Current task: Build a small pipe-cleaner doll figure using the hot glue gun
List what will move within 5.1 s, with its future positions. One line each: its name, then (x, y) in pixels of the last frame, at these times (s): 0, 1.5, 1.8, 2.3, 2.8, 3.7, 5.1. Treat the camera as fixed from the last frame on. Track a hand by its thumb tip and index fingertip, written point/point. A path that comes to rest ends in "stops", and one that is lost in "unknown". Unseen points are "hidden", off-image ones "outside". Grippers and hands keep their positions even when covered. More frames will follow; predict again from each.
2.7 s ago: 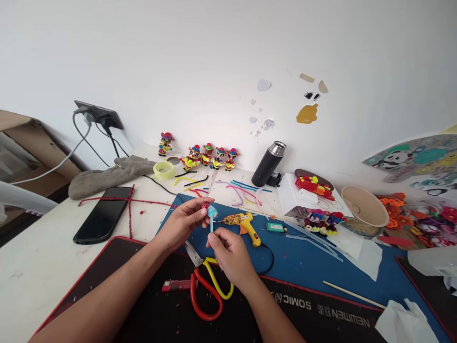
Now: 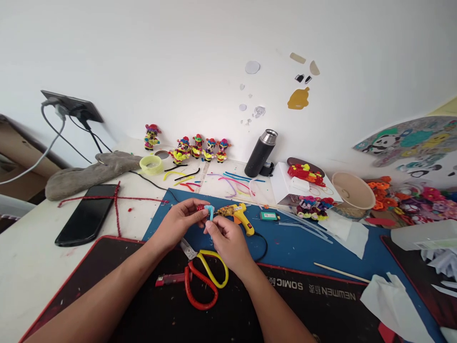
left hand: (212, 210)/(210, 206) (208, 210)/(210, 207) (208, 210)/(210, 207) (209, 207)/(207, 207) (211, 206)/(208, 208) (211, 206)/(209, 211) (210, 208)/(205, 216)
right hand: (206, 221)/(205, 234) (209, 218)/(206, 230) (214, 215)/(210, 229) (212, 217)/(209, 233) stops

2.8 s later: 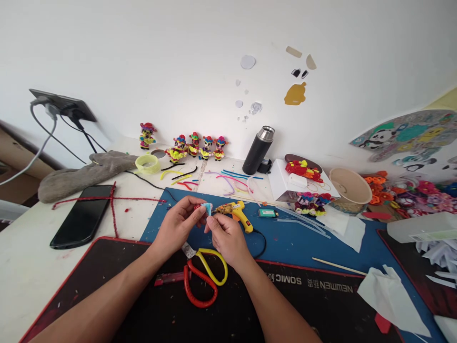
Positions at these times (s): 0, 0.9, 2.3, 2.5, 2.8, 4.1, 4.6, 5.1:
light blue and red pipe-cleaner piece: (207, 207) (208, 209) (207, 213) stops
left hand: (208, 205)/(206, 207) (208, 205)/(207, 209) (208, 207)/(203, 215) (207, 207)/(202, 217) (207, 205)/(201, 215) (210, 206)/(203, 224) (212, 220)/(213, 210) (208, 217)/(212, 214)
right hand: (208, 216)/(206, 232) (208, 215)/(208, 231) (206, 217)/(208, 232) (205, 219)/(207, 233) (205, 219)/(208, 228) (207, 218)/(210, 219) (210, 214)/(212, 219) unknown

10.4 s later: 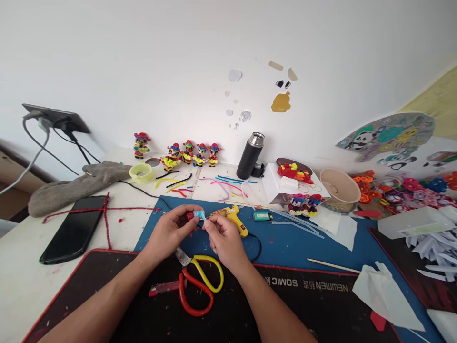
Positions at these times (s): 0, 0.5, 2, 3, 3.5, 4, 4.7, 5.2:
left hand: (202, 217)/(202, 209) (203, 217)/(204, 211) (202, 216)/(204, 212) (203, 216)/(205, 215) (203, 214)/(201, 219) (200, 211)/(199, 214) (206, 215)/(204, 217) (210, 222)/(214, 219)

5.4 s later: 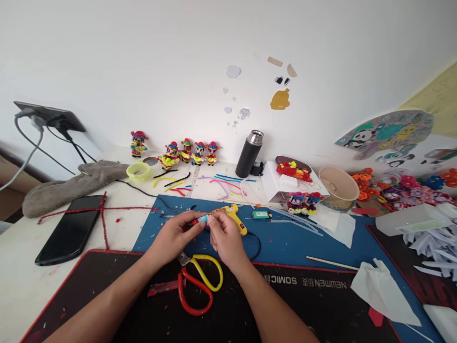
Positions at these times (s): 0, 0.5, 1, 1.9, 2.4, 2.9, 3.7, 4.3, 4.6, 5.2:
light blue and red pipe-cleaner piece: (201, 219) (200, 218) (200, 217) (200, 219) (201, 219) (202, 220) (192, 208) (187, 207) (188, 206) (184, 203)
left hand: (208, 222)/(211, 219) (204, 221)/(207, 218) (204, 220)/(205, 214) (204, 221)/(206, 218) (204, 221)/(207, 217) (204, 223)/(207, 220) (198, 209)/(194, 206) (195, 208)/(189, 205) (194, 209)/(188, 206) (188, 205)/(185, 204)
right hand: (208, 213)/(211, 226) (206, 214)/(207, 226) (205, 216)/(207, 227) (207, 214)/(208, 226) (207, 214)/(208, 226) (207, 215)/(208, 226) (235, 201)/(233, 211) (231, 212)/(238, 214) (229, 216)/(237, 219) (225, 215)/(233, 221)

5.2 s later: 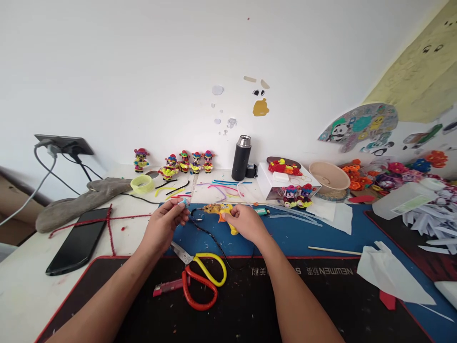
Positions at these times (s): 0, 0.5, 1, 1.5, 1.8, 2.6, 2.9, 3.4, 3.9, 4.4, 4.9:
light blue and red pipe-cleaner piece: (184, 202) (179, 199) (186, 204) (191, 207) (192, 206) (194, 208) (194, 209) (195, 209) (195, 208) (193, 207) (184, 202)
yellow hot glue gun: (224, 212) (228, 199) (237, 190) (232, 192) (231, 192) (230, 192) (229, 192) (226, 196) (222, 198) (225, 195) (223, 203)
left hand: (188, 203)/(185, 205) (182, 200)/(179, 203) (189, 204)/(186, 207) (194, 207)/(193, 209) (195, 208)/(194, 209) (197, 208)/(196, 210) (197, 208)/(196, 210) (198, 209)/(196, 210) (197, 209)/(195, 210) (196, 207)/(194, 208) (187, 203)/(185, 206)
right hand: (224, 214)/(232, 220) (228, 196)/(230, 207) (240, 192)/(236, 197) (234, 192)/(233, 199) (236, 191)/(232, 201) (234, 196)/(229, 207) (233, 197)/(223, 203) (230, 199)/(220, 208) (223, 200)/(217, 211) (228, 198)/(214, 202) (212, 206)/(206, 218)

